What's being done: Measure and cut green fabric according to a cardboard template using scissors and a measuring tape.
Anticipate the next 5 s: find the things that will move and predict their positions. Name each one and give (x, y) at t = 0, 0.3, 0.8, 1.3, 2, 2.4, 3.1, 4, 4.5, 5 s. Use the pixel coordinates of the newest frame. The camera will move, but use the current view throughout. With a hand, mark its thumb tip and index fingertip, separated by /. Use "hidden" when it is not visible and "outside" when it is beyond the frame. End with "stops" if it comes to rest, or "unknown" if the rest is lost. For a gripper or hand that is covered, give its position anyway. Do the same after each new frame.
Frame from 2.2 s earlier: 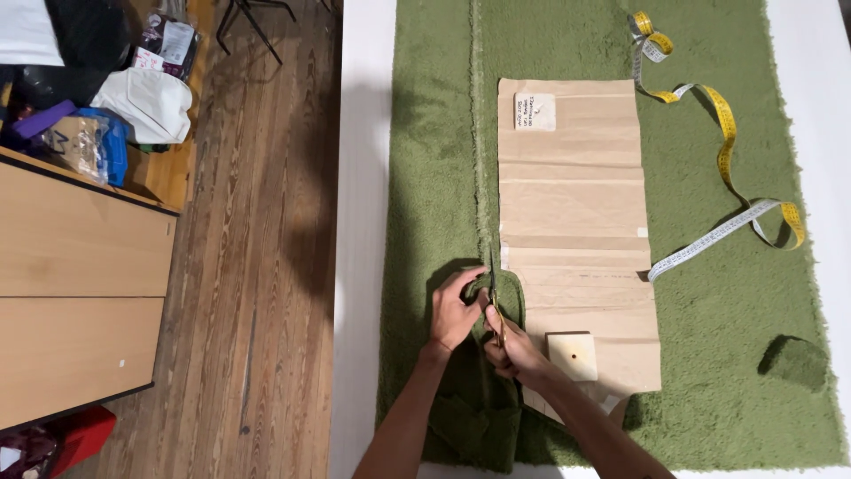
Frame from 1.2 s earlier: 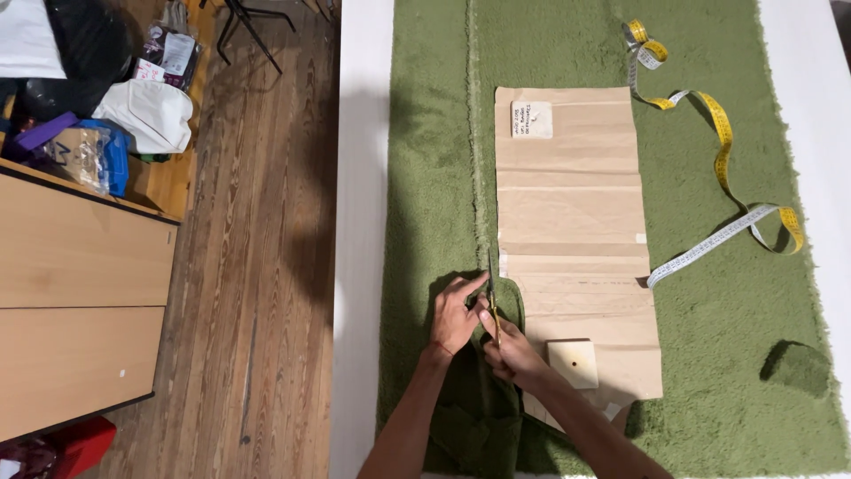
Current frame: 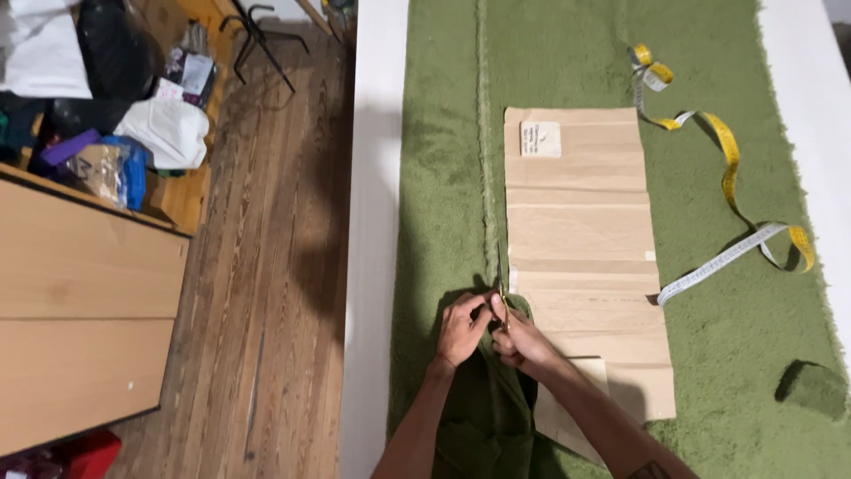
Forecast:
gold-handled scissors: (503, 295) (502, 292) (506, 278) (508, 265) (506, 246) (508, 231) (511, 211) (513, 193) (513, 185) (511, 172)
left hand: (490, 307)/(492, 294) (490, 310)/(489, 301) (486, 311)/(489, 301) (488, 314)/(489, 305) (488, 315)/(494, 304) (489, 315)/(496, 303) (492, 319)/(499, 307) stops
right hand: (498, 297)/(496, 321) (497, 291)/(497, 316) (499, 280)/(496, 301) (502, 262)/(500, 289) (498, 248)/(499, 272) (499, 237)/(500, 260) (504, 214)/(504, 241) (506, 192)/(505, 221) (506, 184)/(508, 212) (505, 171)/(507, 200)

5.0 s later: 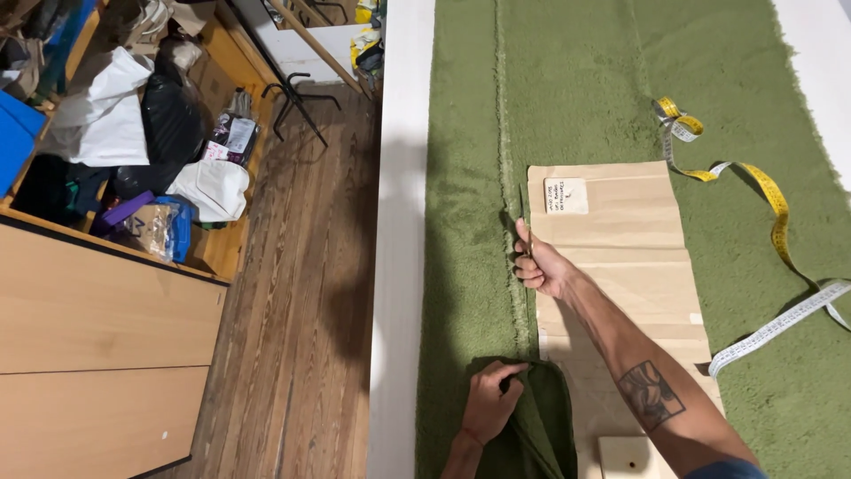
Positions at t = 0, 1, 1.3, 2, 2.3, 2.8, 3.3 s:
gold-handled scissors: (525, 224) (525, 204) (523, 204) (521, 200) (521, 196) (519, 192) (518, 199)
right hand: (520, 223)/(524, 251) (517, 203)/(525, 233) (514, 205)/(519, 229) (514, 196)/(517, 221) stops

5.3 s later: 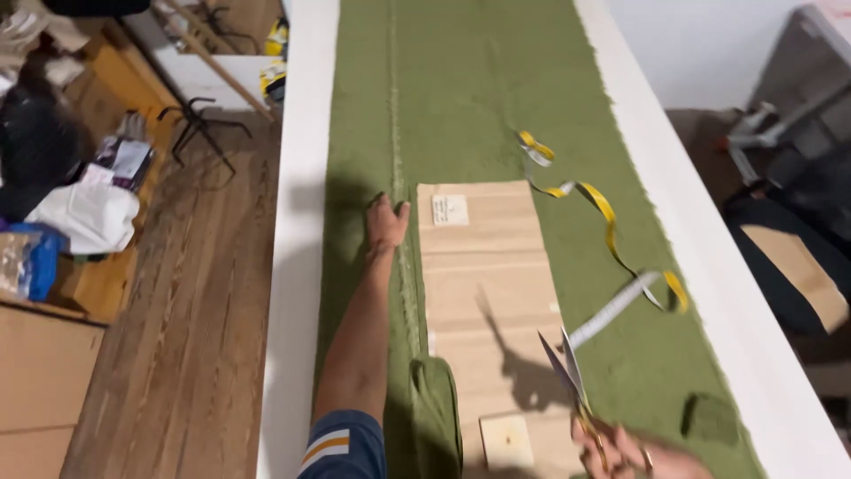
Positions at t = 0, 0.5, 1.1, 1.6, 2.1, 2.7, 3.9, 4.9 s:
gold-handled scissors: (582, 406) (449, 191) (432, 178) (431, 183) (486, 173) (678, 360) outside outside
green fabric offcut strip: (415, 339) (416, 317) (415, 310) (420, 320) (395, 291) (417, 354) (413, 452) outside
left hand: (409, 204)/(390, 196) (411, 187)/(403, 194) (411, 193)/(402, 204) (413, 201)/(405, 207) (365, 268)/(369, 266) (430, 335)/(423, 301) (414, 410)/(409, 373) outside
right hand: (612, 402)/(582, 426) (453, 188)/(475, 213) (440, 181)/(459, 193) (438, 189)/(462, 195) (507, 187)/(501, 209) (735, 423)/(662, 409) outside outside

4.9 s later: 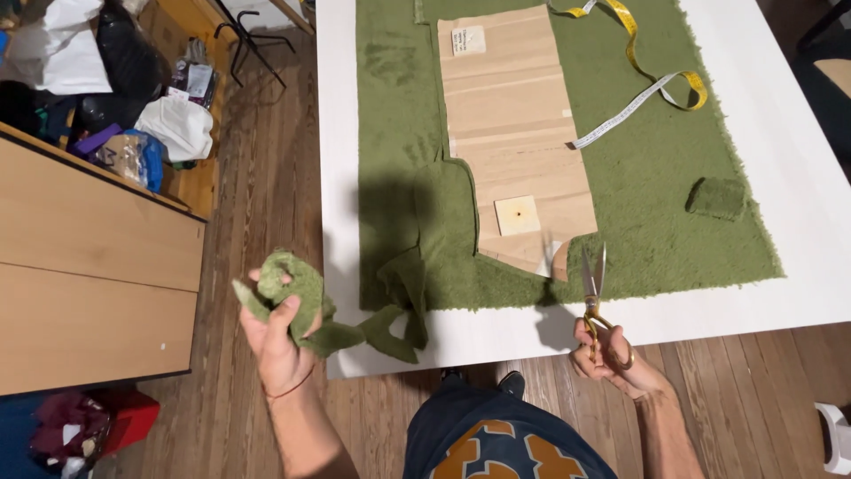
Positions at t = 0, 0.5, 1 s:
gold-handled scissors: (592, 306) (528, 328) (553, 336)
green fabric offcut strip: (293, 299) (351, 358) (353, 374)
left hand: (299, 298)/(281, 279) (396, 338)/(364, 338) (389, 372)/(371, 357)
right hand: (626, 328)/(586, 346) (546, 340)/(536, 360) (560, 347)/(559, 367)

